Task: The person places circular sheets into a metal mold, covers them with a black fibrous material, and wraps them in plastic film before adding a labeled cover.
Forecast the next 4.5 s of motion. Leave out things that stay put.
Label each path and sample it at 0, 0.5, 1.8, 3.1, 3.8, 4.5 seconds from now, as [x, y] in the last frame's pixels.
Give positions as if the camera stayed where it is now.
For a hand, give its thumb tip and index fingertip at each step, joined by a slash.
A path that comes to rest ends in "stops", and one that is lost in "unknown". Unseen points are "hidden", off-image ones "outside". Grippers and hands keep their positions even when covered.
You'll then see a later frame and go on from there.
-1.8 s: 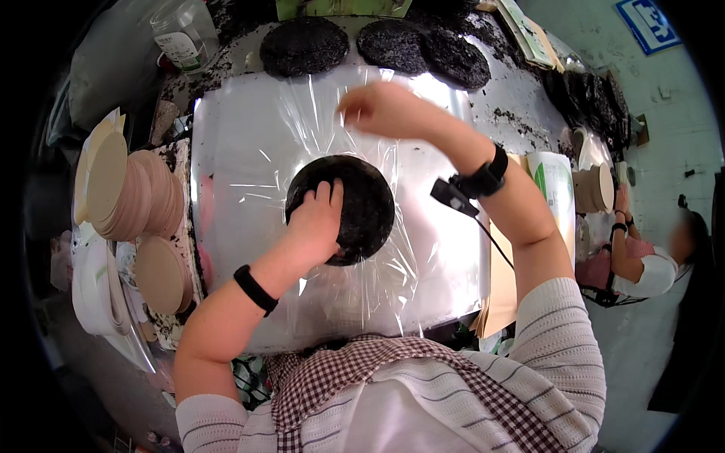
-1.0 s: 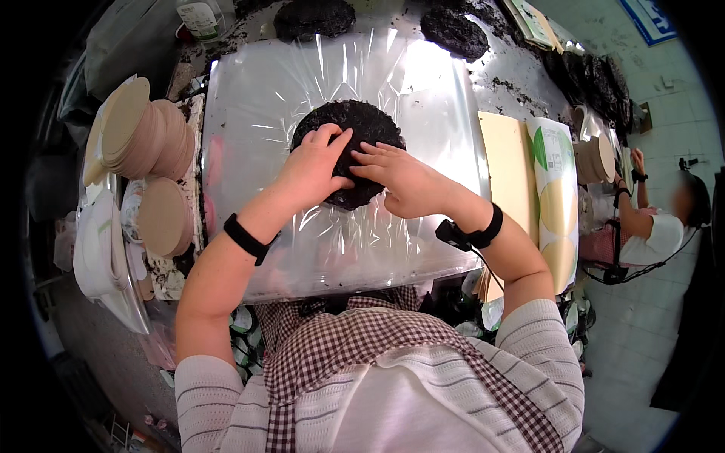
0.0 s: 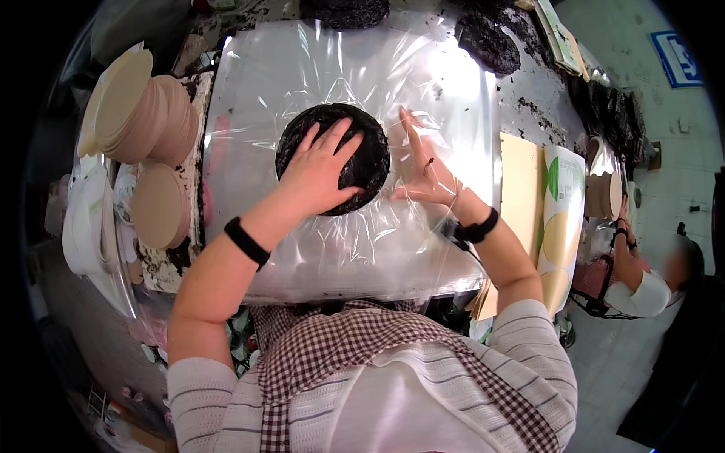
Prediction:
metal ring mold: [333, 159] [333, 159] [372, 166] [367, 149] [367, 149] [346, 183]
black seaweed disc: [333, 159] [365, 151] [372, 167] [371, 148] [366, 151] [362, 134]
clear plastic film: [362, 210] [361, 191] [381, 127] [379, 153] [366, 151] [363, 124]
round green and white label: hidden hidden hidden [557, 174] [375, 153] [362, 127]
left hand: [354, 190]/[361, 132] [356, 129]/[350, 113] [339, 131]/[354, 132] [379, 156]/[399, 125] [380, 159]/[389, 132] [385, 171]/[393, 140]
right hand: [387, 186]/[397, 120] [384, 225]/[369, 204] [408, 158]/[392, 107] [568, 175]/[571, 176] [388, 182]/[387, 116] [406, 195]/[378, 200]

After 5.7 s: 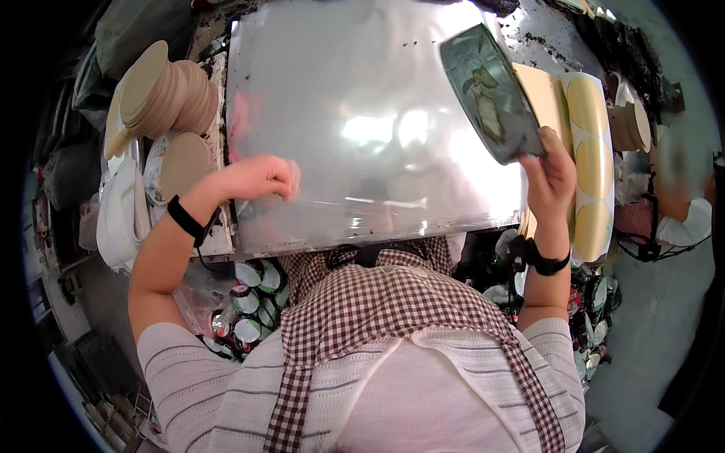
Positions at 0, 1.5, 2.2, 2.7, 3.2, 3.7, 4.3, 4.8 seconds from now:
metal ring mold: [492, 95] [357, 94] stops
clear plastic film: [362, 170] [365, 139] stops
brown cardboard disc: [185, 166] [182, 174] [359, 88] hidden hidden hidden hidden hidden
black seaweed disc: hidden outside outside [363, 66] [362, 107] [350, 118] hidden hidden
black seaweed disc: hidden hidden hidden outside outside [341, 48] [360, 94] [355, 93]
left hand: [289, 186]/[283, 183] [178, 227]/[177, 207] [337, 123]/[350, 100] [349, 104]/[336, 66] [355, 154]/[349, 90] [265, 67]/[262, 54] [373, 119]/[366, 74] [378, 125]/[363, 68]
right hand: [504, 163]/[515, 160] outside outside [400, 118]/[373, 99] [355, 67]/[342, 55] [405, 63]/[359, 45] [390, 114]/[380, 90] [487, 89]/[492, 72]

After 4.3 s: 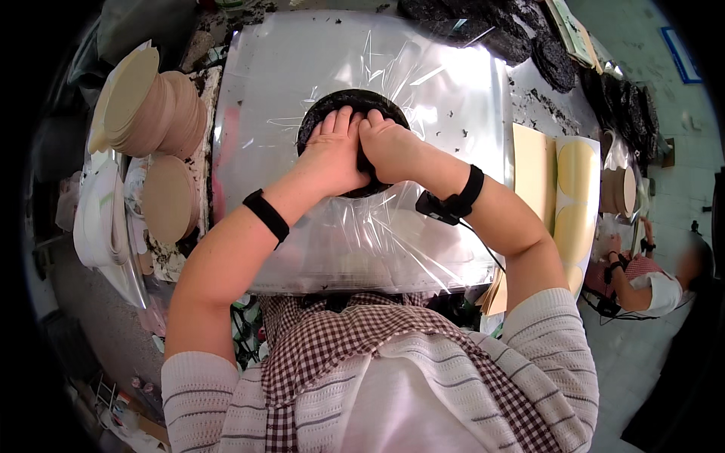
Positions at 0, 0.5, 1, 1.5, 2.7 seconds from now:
metal ring mold: [353, 144] [353, 144] [353, 144] [353, 144] [376, 191]
clear plastic film: [362, 204] [362, 204] [369, 199] [355, 141] [383, 195]
black seaweed disc: [353, 142] [348, 142] [375, 161] [375, 161] [379, 187]
left hand: [363, 167]/[362, 117] [367, 173]/[360, 110] [380, 129]/[366, 107] [348, 198]/[348, 166] [358, 171]/[371, 157]
right hand: [380, 163]/[373, 135] [482, 149]/[490, 128] [388, 250]/[388, 215] [362, 166]/[378, 172] [395, 198]/[374, 184]

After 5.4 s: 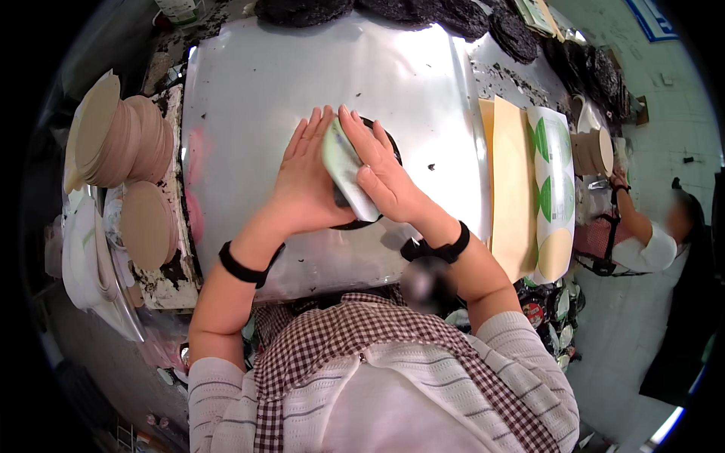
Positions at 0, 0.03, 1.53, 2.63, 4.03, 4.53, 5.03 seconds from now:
metal ring mold: [349, 173] [349, 173] [435, 158] [336, 134] stops
clear plastic film: [349, 173] [333, 181] hidden hidden hidden hidden hidden
clear plastic film: hidden hidden [324, 217] [336, 195] stops
black seaweed disc: hidden hidden hidden hidden [330, 123] [344, 152] hidden
black seaweed disc: hidden hidden hidden hidden outside outside [333, 129]
left hand: [348, 178]/[350, 125] [343, 177]/[339, 118] [246, 238]/[239, 235] [222, 248]/[223, 247] [334, 154]/[331, 99] [338, 190]/[334, 125] [270, 113]/[265, 80]
right hand: [353, 183]/[342, 119] [342, 188]/[331, 128] [439, 214]/[444, 203] [381, 297]/[356, 266] [375, 165]/[354, 141] [318, 34]/[303, 9] [378, 158]/[342, 142]

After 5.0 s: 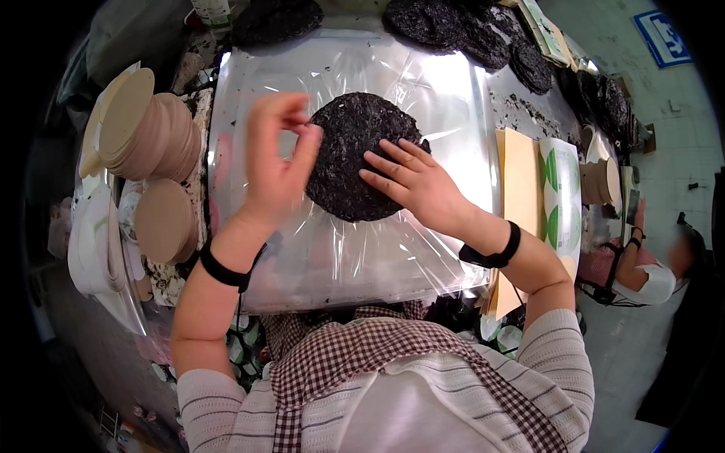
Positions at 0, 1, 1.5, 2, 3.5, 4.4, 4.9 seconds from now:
metal ring mold: [362, 159] [362, 159] [362, 159] [369, 190] [382, 206] stops
clear plastic film: [357, 229] [374, 216] [347, 158] [363, 173] [375, 188] [369, 225] [367, 182]
black seaweed disc: [362, 155] [360, 163] [352, 155] [366, 190] [363, 184] [369, 223] [367, 182]
round green and white label: [562, 228] [562, 228] [562, 228] [562, 228] [561, 228] [378, 178] [369, 176]
left hand: [302, 134]/[299, 102] [365, 195]/[379, 144] [352, 244]/[337, 220] [342, 168]/[332, 138] [357, 174]/[381, 155] [378, 190]/[386, 157] [362, 170]/[360, 133]
right hand: [398, 184]/[366, 167] [436, 216]/[431, 204] [361, 193]/[372, 189] [361, 195]/[366, 181] [540, 230]/[545, 225] [414, 215]/[413, 169] [348, 198]/[335, 161]

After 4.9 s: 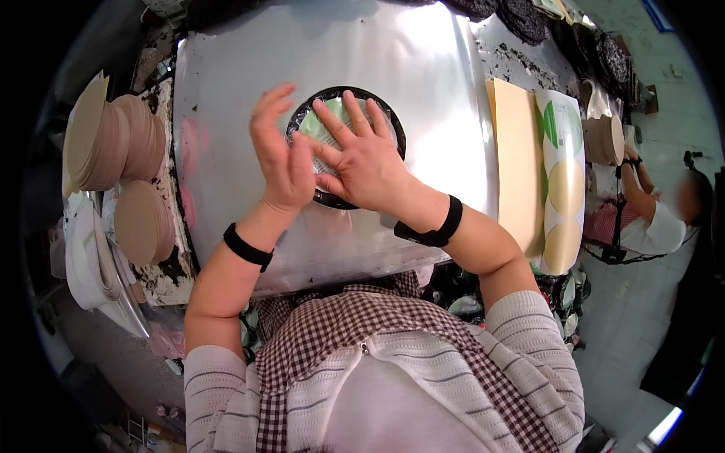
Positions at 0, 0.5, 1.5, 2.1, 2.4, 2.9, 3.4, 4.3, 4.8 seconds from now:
metal ring mold: [346, 147] [407, 194] [370, 200] [350, 115] stops
round green and white label: [342, 145] [359, 164] hidden hidden hidden hidden hidden hidden hidden
clear plastic film: hidden hidden [317, 207] [338, 162] [347, 198] stops
brown cardboard disc: [141, 222] [141, 222] [141, 222] [141, 222] [143, 220] [280, 131] hidden hidden hidden
black seaweed disc: hidden hidden hidden outside outside outside [349, 110] [342, 166] hidden
black seaweed disc: hidden hidden hidden hidden hidden hidden outside [338, 72] [347, 131]
left hand: [333, 139]/[327, 98] [405, 247]/[437, 218] [235, 186]/[231, 180] [222, 248]/[218, 231] [165, 248]/[148, 228] [253, 199]/[264, 176] [347, 144]/[347, 93] [270, 99]/[256, 74] [349, 166]/[356, 109]
right hand: [324, 171]/[306, 133] [466, 179]/[466, 189] [421, 259]/[429, 251] [442, 226]/[440, 186] [375, 4]/outside outside [393, 140]/[370, 114] [391, 91]/[347, 63] [376, 164]/[363, 133]

